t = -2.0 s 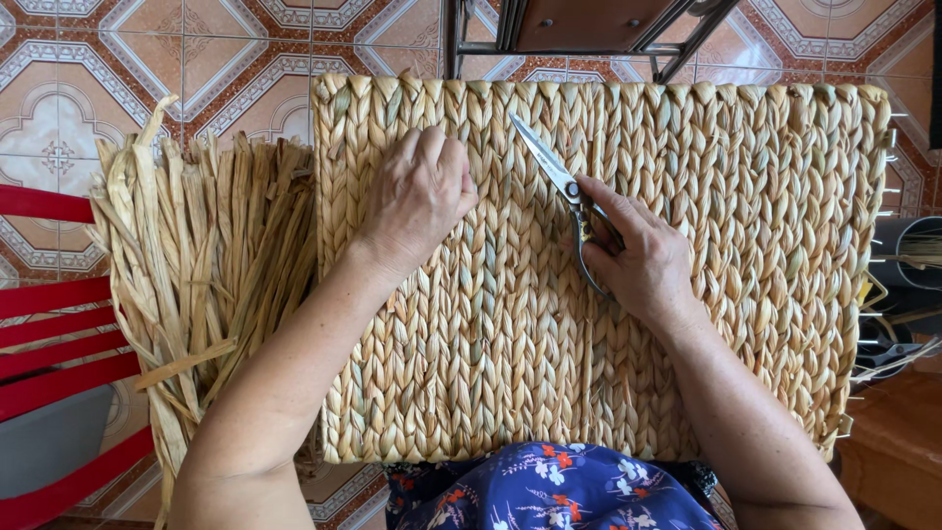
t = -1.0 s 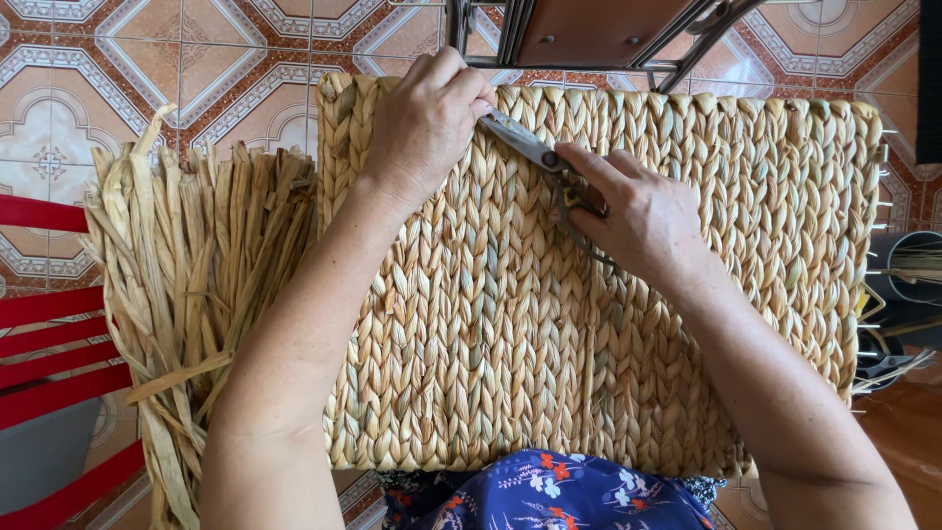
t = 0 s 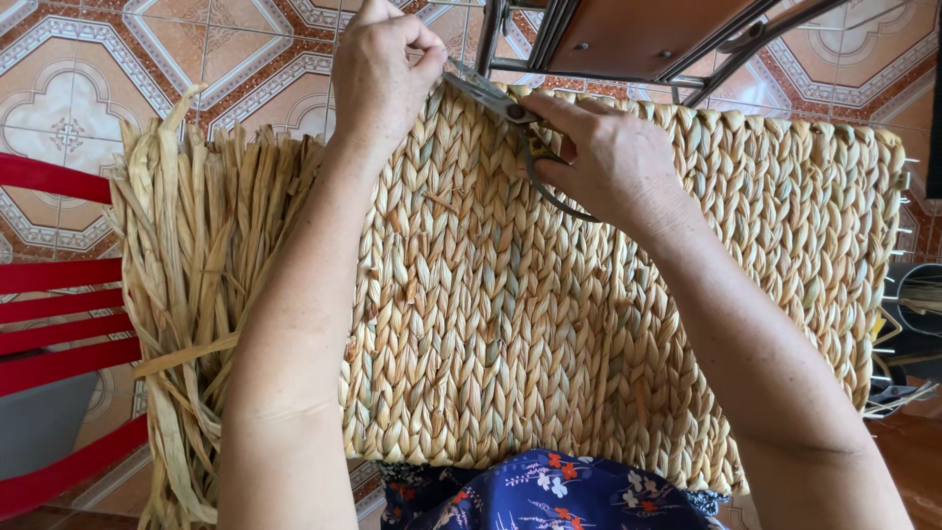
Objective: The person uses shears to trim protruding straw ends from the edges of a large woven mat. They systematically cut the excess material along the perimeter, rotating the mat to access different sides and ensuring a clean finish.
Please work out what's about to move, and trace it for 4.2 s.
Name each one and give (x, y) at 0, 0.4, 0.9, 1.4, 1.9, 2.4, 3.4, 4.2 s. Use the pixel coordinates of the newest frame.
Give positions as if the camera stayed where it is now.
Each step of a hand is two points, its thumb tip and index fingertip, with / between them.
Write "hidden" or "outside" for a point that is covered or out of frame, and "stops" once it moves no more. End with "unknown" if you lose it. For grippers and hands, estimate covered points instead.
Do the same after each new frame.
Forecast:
metal shears: (517, 112) (501, 115) (486, 145) (459, 140) (530, 193) (481, 210) (516, 266) (577, 251)
left hand: (437, 49)/(428, 62) (408, 40)/(404, 37) (381, 129)/(370, 130) (378, 102)/(364, 109) (376, 195)/(372, 180) (412, 190)/(401, 190) (449, 229)/(435, 226) (473, 235)/(457, 220)
right hand: (534, 170)/(530, 99) (528, 158)/(518, 102) (522, 190)/(493, 126) (492, 185)/(462, 120) (555, 233)/(535, 180) (517, 260)/(488, 199) (553, 313)/(521, 255) (601, 301)/(584, 236)

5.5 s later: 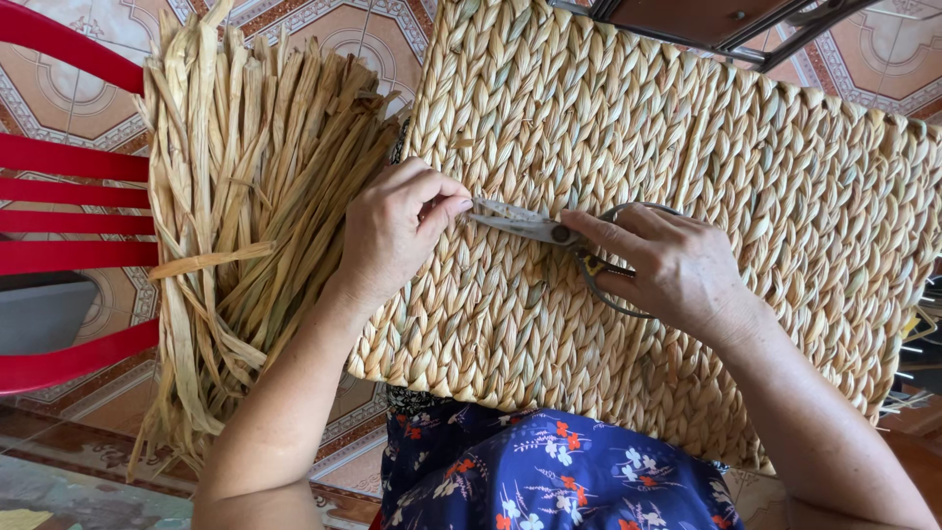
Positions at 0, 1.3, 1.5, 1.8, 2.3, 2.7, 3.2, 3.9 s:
metal shears: (561, 233) (566, 229) (534, 222) (508, 223) (502, 228) (536, 236) (506, 260) (504, 264)
left hand: (467, 202)/(458, 200) (409, 162)/(409, 144) (429, 195)/(428, 189) (425, 182)/(425, 185) (421, 178)/(417, 181) (424, 242)/(402, 222) (410, 238)/(398, 233) (420, 244)/(403, 243)
right hand: (594, 280)/(568, 219) (594, 280)/(570, 215) (563, 277)/(542, 211) (546, 276)/(513, 207) (541, 277)/(507, 213) (569, 283)/(540, 218) (551, 306)/(512, 251) (572, 280)/(501, 252)

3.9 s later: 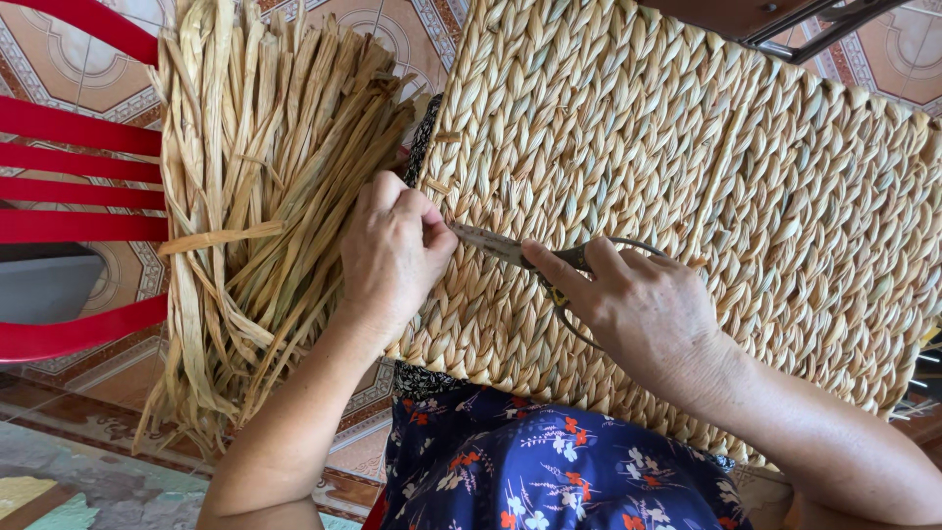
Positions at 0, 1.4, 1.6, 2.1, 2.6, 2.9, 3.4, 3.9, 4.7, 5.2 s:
metal shears: (528, 256) (599, 267) (586, 267) (581, 264) (510, 274) (490, 280) (492, 272) (476, 259) (530, 281) (605, 272)
left hand: (441, 228)/(424, 226) (490, 220)/(496, 195) (500, 222)/(495, 216) (398, 178)/(404, 168) (413, 252)/(415, 250) (414, 259)/(417, 259) (415, 234)/(412, 230) (377, 192)/(378, 195) (450, 256)/(434, 256) (467, 280)/(461, 263)
right hand: (597, 278)/(527, 244) (627, 318)/(606, 253) (615, 317)/(590, 252) (602, 317)/(584, 257) (544, 321)/(510, 258) (524, 334)/(489, 264) (521, 322)/(492, 256) (504, 308)/(476, 244) (561, 324)/(531, 264) (623, 320)/(612, 262)

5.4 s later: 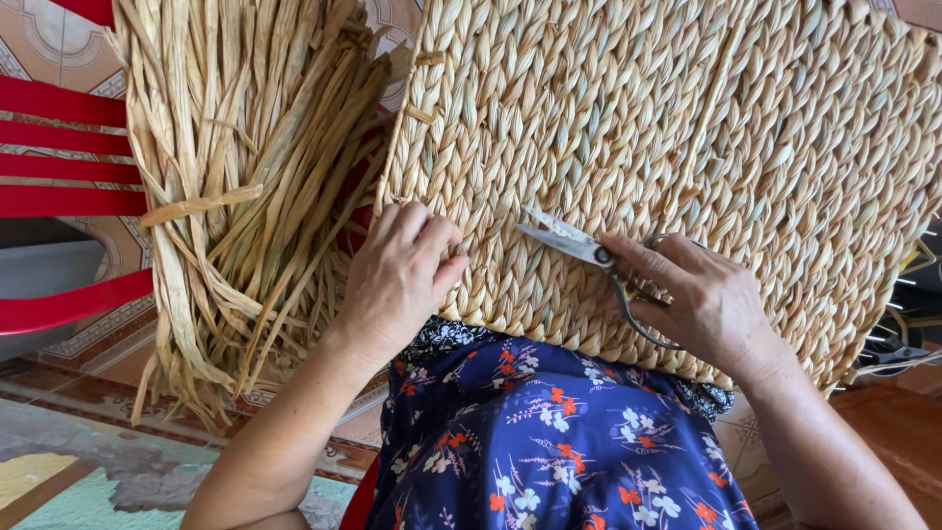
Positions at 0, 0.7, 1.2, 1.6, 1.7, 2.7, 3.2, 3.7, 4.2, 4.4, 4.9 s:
metal shears: (603, 255) (553, 259) (601, 251) (572, 266) (562, 265) (607, 222) (655, 235) outside (872, 225) (688, 207) (671, 206)
large woven straw mat: (686, 162) (686, 162) (686, 162) (686, 162) (686, 162) (686, 162) (686, 162) (696, 168) (709, 185) stops
left hand: (465, 259)/(447, 244) (460, 243)/(448, 245) (470, 277)/(458, 239) (486, 250)/(471, 250) (483, 247)/(468, 247) (548, 184)/(536, 183) (458, 116)/(449, 104) (386, 112)/(391, 115) (541, 142)/(547, 128) (577, 145)/(572, 136) (586, 149)/(567, 150)
right hand: (625, 308)/(607, 241) (584, 305)/(554, 242) (628, 298)/(605, 238) (606, 310)/(576, 248) (593, 311)/(564, 252) (629, 275)/(613, 206) (665, 287)/(675, 229) (895, 305)/outside (815, 263)/(885, 217) (697, 267)/(708, 205) (687, 265)/(680, 204)

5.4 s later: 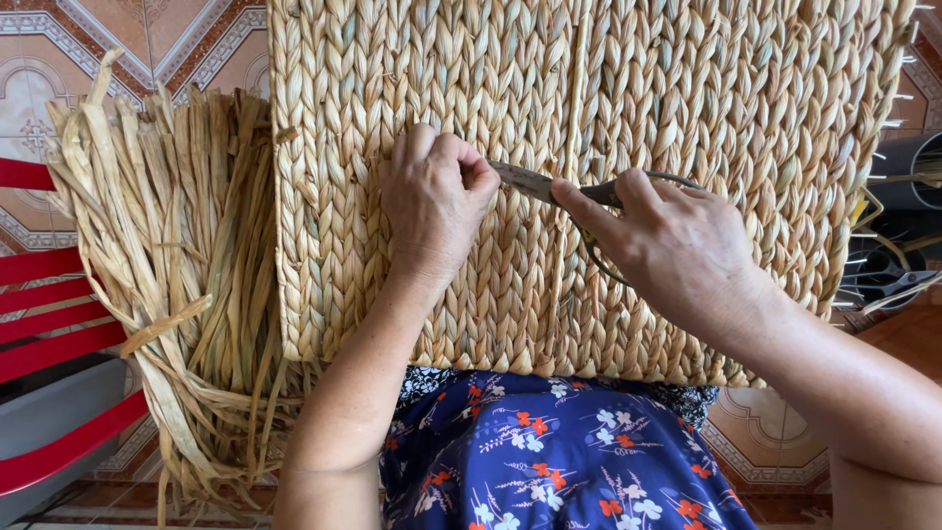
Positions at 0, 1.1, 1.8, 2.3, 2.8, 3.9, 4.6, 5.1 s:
metal shears: (558, 191) (566, 235) (556, 247) (651, 227) (624, 221) (625, 224) (656, 252) (663, 257)
left hand: (480, 160)/(467, 170) (487, 205)/(478, 198) (488, 205)/(481, 199) (530, 161)/(539, 149) (553, 167)/(542, 166) (562, 180)/(556, 180) (567, 197)/(560, 197) (554, 150)/(557, 142)
right hand: (600, 231)/(558, 188) (606, 284)/(572, 222) (586, 302)/(555, 235) (664, 285)/(655, 223) (653, 277)/(634, 207) (653, 285)/(635, 217) (682, 312)/(668, 239) (686, 309)/(677, 240)

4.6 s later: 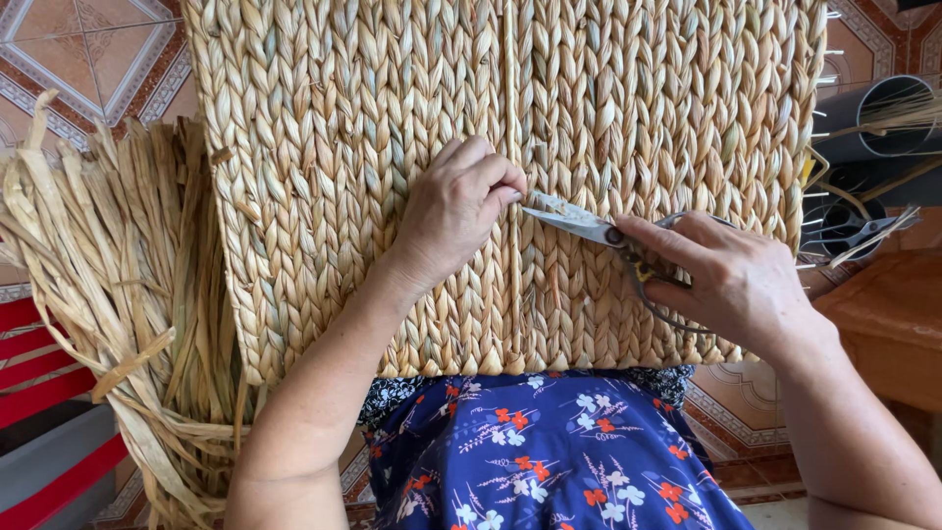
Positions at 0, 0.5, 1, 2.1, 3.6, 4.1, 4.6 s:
metal shears: (614, 234) (620, 238) (624, 204) (820, 181) (617, 256) (589, 265) (591, 252)
large woven straw mat: (512, 162) (512, 162) (512, 162) (497, 132) (498, 137) (498, 137) (488, 145)
left hand: (518, 190)/(511, 191) (497, 144)/(499, 136) (543, 159)/(531, 154) (192, 128)/(186, 99) (502, 289)/(496, 250) (510, 253)/(490, 254) (248, 200)/(233, 196)
right hand: (647, 291)/(622, 219) (650, 288)/(630, 220) (654, 262)/(633, 188) (783, 212)/(831, 169) (659, 308)/(622, 240) (636, 318)/(588, 252) (627, 295)/(598, 238)

